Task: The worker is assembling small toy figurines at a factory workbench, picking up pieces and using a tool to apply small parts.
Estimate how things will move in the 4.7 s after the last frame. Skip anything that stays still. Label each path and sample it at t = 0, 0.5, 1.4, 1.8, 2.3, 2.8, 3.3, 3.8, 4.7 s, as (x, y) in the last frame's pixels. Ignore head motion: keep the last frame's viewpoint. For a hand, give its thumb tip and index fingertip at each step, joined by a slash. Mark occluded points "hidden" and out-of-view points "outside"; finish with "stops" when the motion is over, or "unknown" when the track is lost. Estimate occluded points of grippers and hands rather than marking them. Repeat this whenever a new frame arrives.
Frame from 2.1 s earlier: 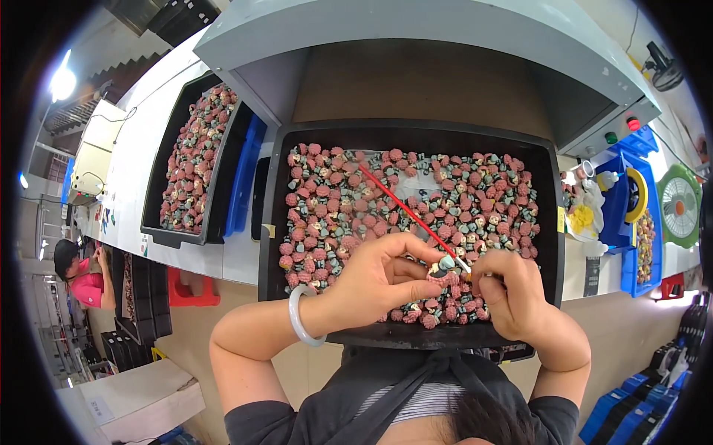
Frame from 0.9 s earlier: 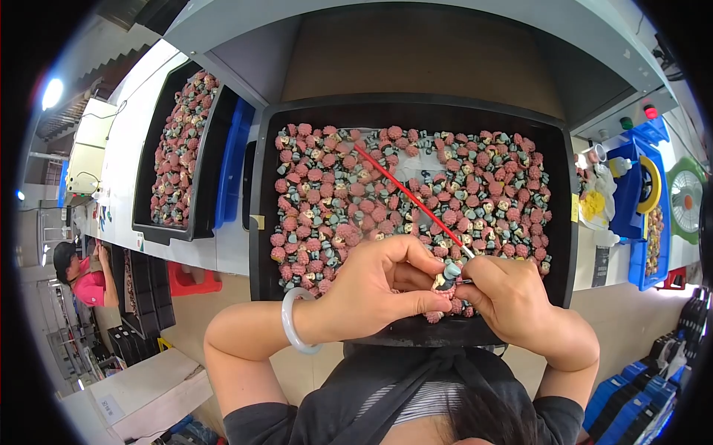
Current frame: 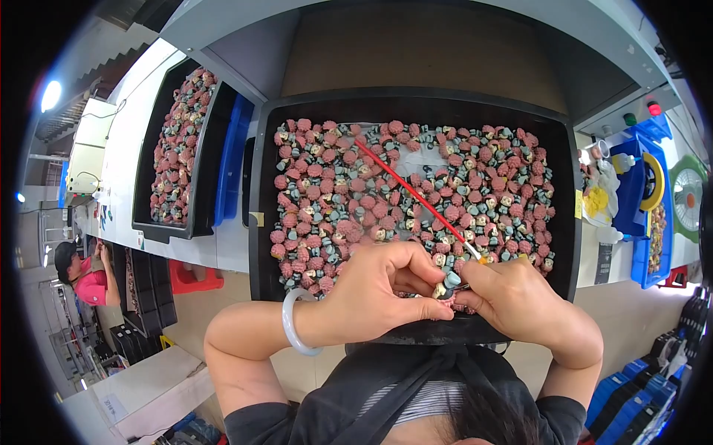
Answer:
pink-haired toy figurine: (447, 287) (445, 281) (447, 288) (444, 280) (441, 276) (441, 269) (439, 268) (444, 273) (446, 276)
small metal hand tool: hidden hidden hidden hidden (508, 270) (511, 267) (483, 274) (473, 278) hidden
left hand: (437, 315)/(434, 282) (441, 312)/(434, 277) (439, 314)/(435, 283) (432, 310)/(432, 273) (435, 307)/(429, 272) (436, 296)/(428, 267) (435, 292)/(427, 266) (436, 304)/(431, 270) (437, 305)/(432, 274)
right hand: (453, 300)/(474, 285) (459, 294)/(470, 277) (455, 303)/(469, 285) (467, 296)/(468, 258) (465, 288)/(453, 248) (462, 283)/(452, 246) (475, 278)/(473, 245) (464, 283)/(473, 270) (461, 284)/(467, 276)

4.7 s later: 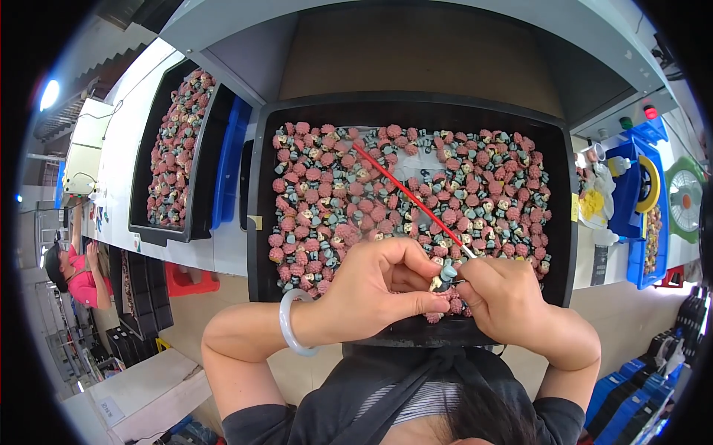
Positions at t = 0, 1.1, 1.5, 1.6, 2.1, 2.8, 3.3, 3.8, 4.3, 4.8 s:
red-handled paintbrush: (414, 200) (414, 200) (531, 168) (580, 240) (589, 263) (552, 346) (533, 168) (408, 206) stops
pink-haired toy figurine: (443, 279) (417, 224) (430, 262) (434, 261) (439, 262) hidden hidden (439, 278) (443, 285) (444, 284)
small metal hand tool: hidden (489, 220) (504, 236) (565, 251) (525, 272) (515, 327) (512, 253) (489, 261) (493, 296) hidden
left hand: (435, 308)/(430, 277) (414, 237)/(425, 212) (430, 270)/(436, 250) (433, 272)/(436, 252) (439, 268)/(436, 261) (433, 237)/(424, 248) (432, 246)/(441, 239) (438, 306)/(448, 265) (440, 316)/(455, 272) (437, 317)/(454, 273)
right hand: (458, 286)/(465, 278) (473, 232)/(483, 221) (493, 243)/(494, 230) (536, 246)/(538, 238) (508, 249)/(513, 242) (488, 290)/(482, 290) (499, 255)/(499, 248) (477, 265)/(492, 260) (477, 293)/(483, 283) (464, 293)/(468, 281)

